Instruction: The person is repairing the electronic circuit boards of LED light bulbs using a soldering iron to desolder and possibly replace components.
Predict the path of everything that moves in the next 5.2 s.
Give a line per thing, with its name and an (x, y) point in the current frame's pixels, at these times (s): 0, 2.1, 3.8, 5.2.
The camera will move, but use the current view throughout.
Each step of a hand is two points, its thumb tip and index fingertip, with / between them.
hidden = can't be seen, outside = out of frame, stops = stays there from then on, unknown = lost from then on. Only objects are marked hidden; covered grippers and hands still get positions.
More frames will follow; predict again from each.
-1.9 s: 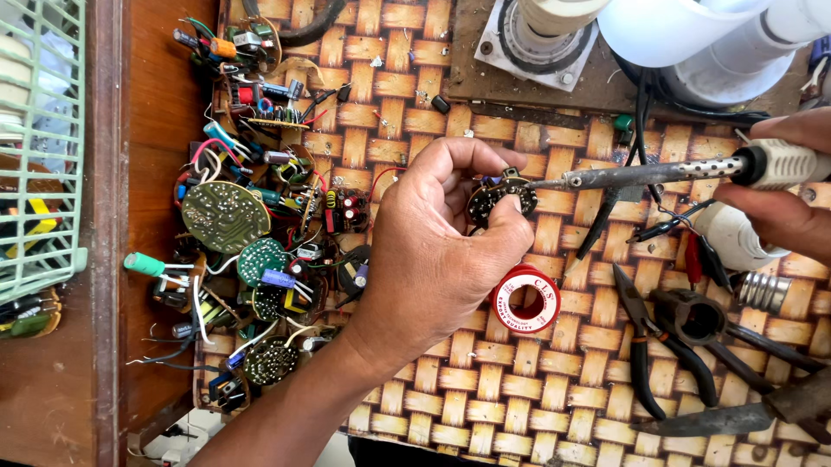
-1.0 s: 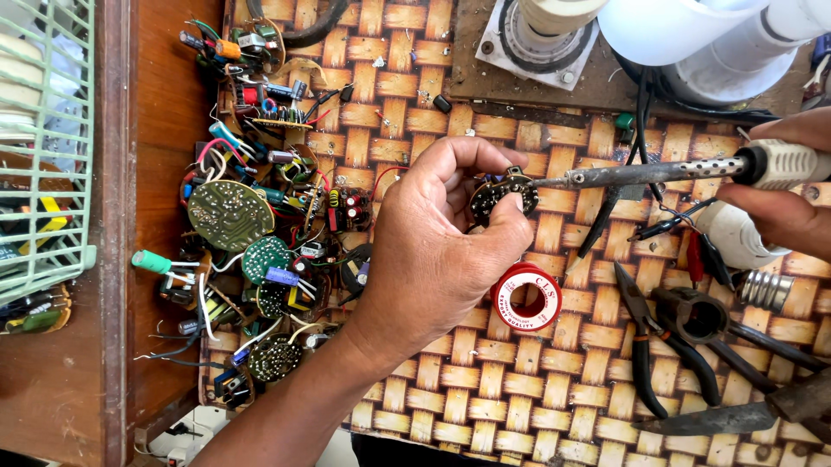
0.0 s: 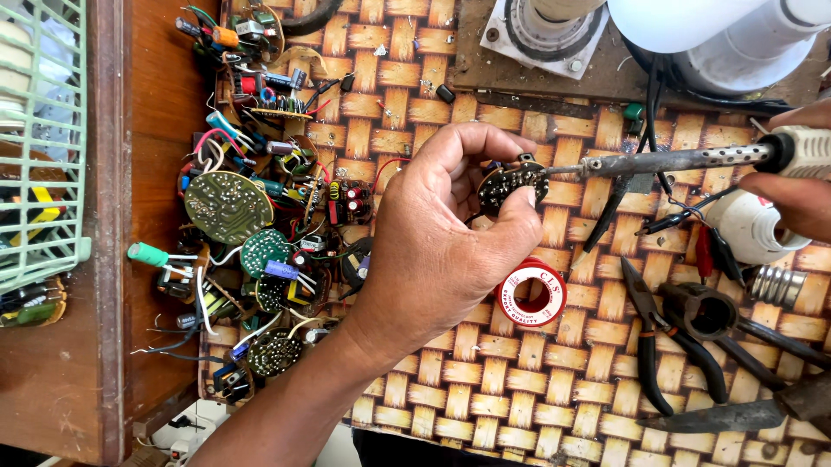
soldering iron with white collar: (756, 154) (792, 146) (749, 149) hidden
right hand: (748, 168)/(773, 123) (779, 159)/(787, 123) (803, 160)/(782, 150) unknown

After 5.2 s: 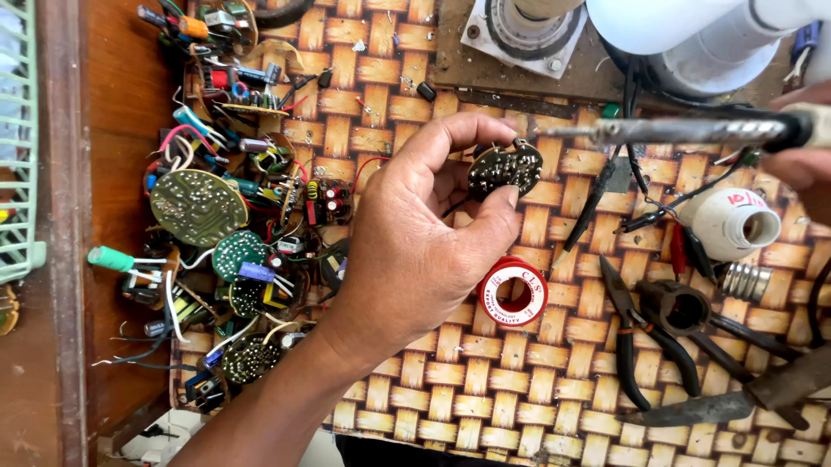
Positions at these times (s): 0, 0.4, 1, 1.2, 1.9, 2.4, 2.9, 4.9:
small round dark green circuit board: (505, 171) (503, 168) (503, 178) (500, 179) (500, 185) (502, 192) stops
soldering iron with white collar: hidden (792, 162) (749, 177) (738, 180) (738, 183) (742, 189) (742, 190) (749, 192)
left hand: (513, 196)/(514, 143) (508, 192)/(502, 143) (496, 205)/(515, 144) (491, 207)/(516, 148) (490, 217)/(523, 154) (502, 227)/(528, 167) (500, 227)/(528, 170) (494, 221)/(527, 162)

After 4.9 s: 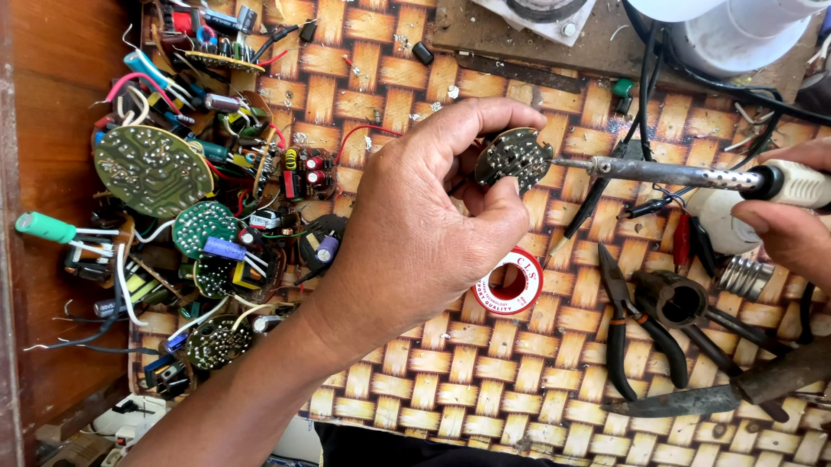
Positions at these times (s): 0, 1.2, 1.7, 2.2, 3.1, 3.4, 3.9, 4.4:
small round dark green circuit board: (513, 161) (521, 168) (528, 166) (549, 170) (590, 167) (586, 191) (563, 229) (521, 215)
soldering iron with white collar: (745, 180) (730, 185) (727, 184) (825, 137) (687, 138) (695, 142) (689, 160) (702, 141)
left hand: (498, 194)/(539, 128) (501, 202)/(545, 138) (508, 199)/(557, 139) (544, 180)/(564, 134) (566, 218)/(547, 127) (547, 225)/(533, 160) (554, 294)/(547, 172) (507, 266)/(490, 164)
right hand: (750, 206)/(764, 165) (736, 209)/(754, 167) (729, 210)/(752, 165) (823, 177)/outside (618, 212)/(632, 218) (633, 218)/(630, 206) (624, 229)/(614, 213) (615, 225)/(622, 195)

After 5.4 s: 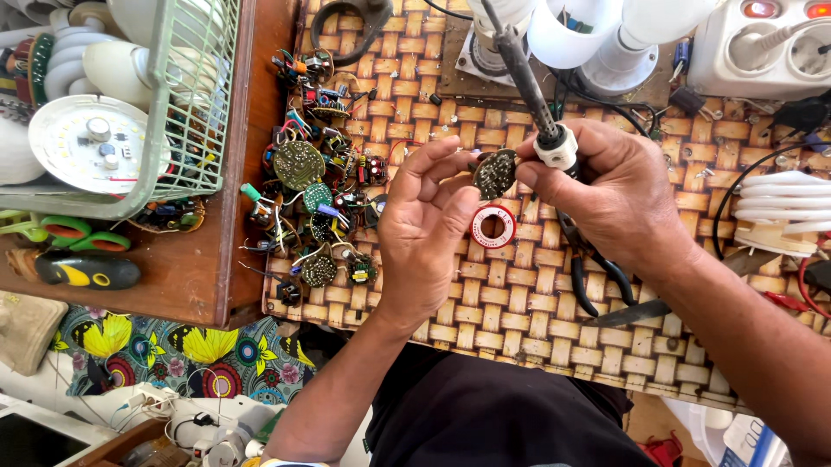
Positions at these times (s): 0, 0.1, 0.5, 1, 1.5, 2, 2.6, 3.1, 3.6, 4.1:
small round dark green circuit board: (495, 173) (497, 177) (502, 187) (509, 202) (506, 194) (496, 195) (497, 196) (493, 176) (455, 181) (426, 153)
soldering iron with white collar: (547, 128) (547, 130) (552, 132) (572, 140) (583, 132) (563, 137) (557, 136) (559, 130) (535, 147) (603, 152)
left hand: (470, 198)/(451, 148) (456, 197)/(449, 152) (468, 212)/(459, 172) (500, 235)/(476, 202) (494, 218)/(480, 189) (482, 217)/(476, 173) (484, 216)/(480, 177) (474, 192)/(477, 154) (477, 199)/(446, 156) (443, 172)/(409, 130)
right hand: (520, 169)/(521, 160) (520, 170)/(522, 160) (522, 171)/(523, 161) (527, 184)/(530, 169) (530, 180)/(536, 160) (518, 180)/(529, 162) (517, 178)/(525, 160) (520, 171)/(525, 158) (507, 196)/(506, 167) (609, 175)/(618, 128)

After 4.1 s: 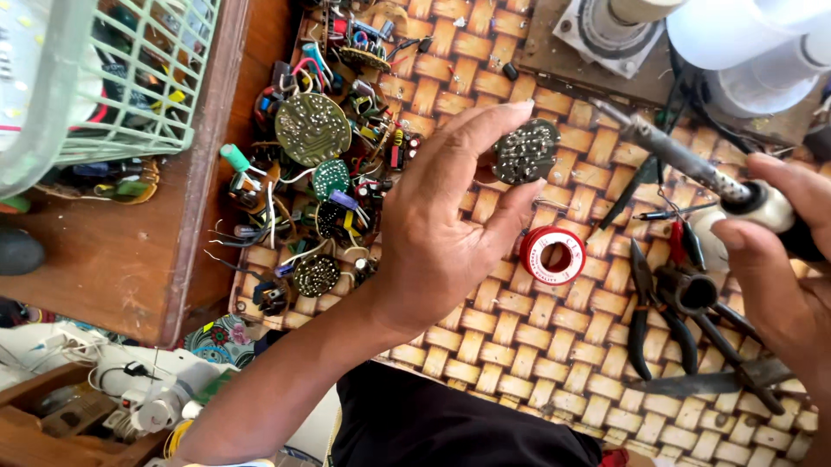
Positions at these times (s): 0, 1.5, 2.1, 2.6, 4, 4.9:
small round dark green circuit board: (525, 153) (524, 160) (527, 162) (530, 165) stops
soldering iron with white collar: (730, 189) (705, 209) (700, 210) (700, 212) (698, 216) (692, 220)
left hand: (535, 182)/(517, 114) (517, 172)/(526, 121) (532, 185)/(528, 121) (532, 190)/(535, 127) (537, 189)/(536, 131) (548, 189)/(526, 135)
right hand: (735, 222)/(757, 162) (701, 235)/(721, 188) (693, 242)/(711, 191) (695, 244)/(711, 196) (698, 246)/(712, 196) (694, 247)/(703, 200)

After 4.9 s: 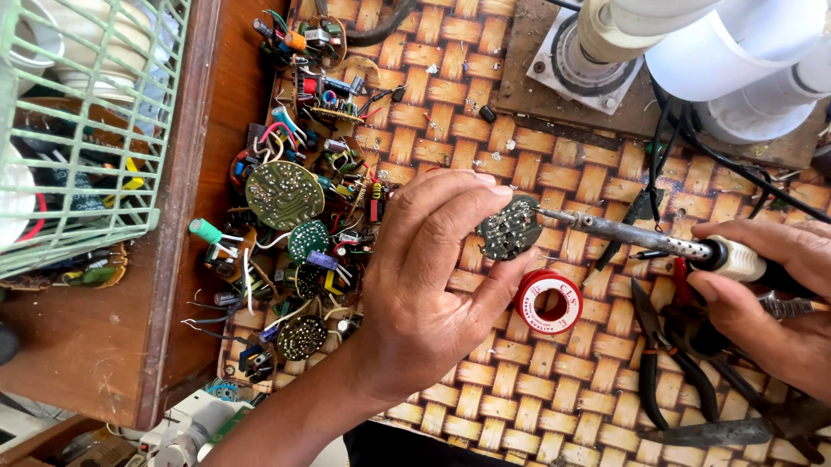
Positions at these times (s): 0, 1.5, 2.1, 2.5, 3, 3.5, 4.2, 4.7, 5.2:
small round dark green circuit board: (509, 227) (509, 235) (510, 238) (511, 240) (516, 244) (524, 249) stops
left hand: (529, 246)/(497, 197) (508, 260)/(510, 194) (512, 268)/(512, 196) (514, 269)/(512, 197) (523, 275)/(517, 201) (526, 282)/(522, 208) (533, 283)/(523, 207) stops

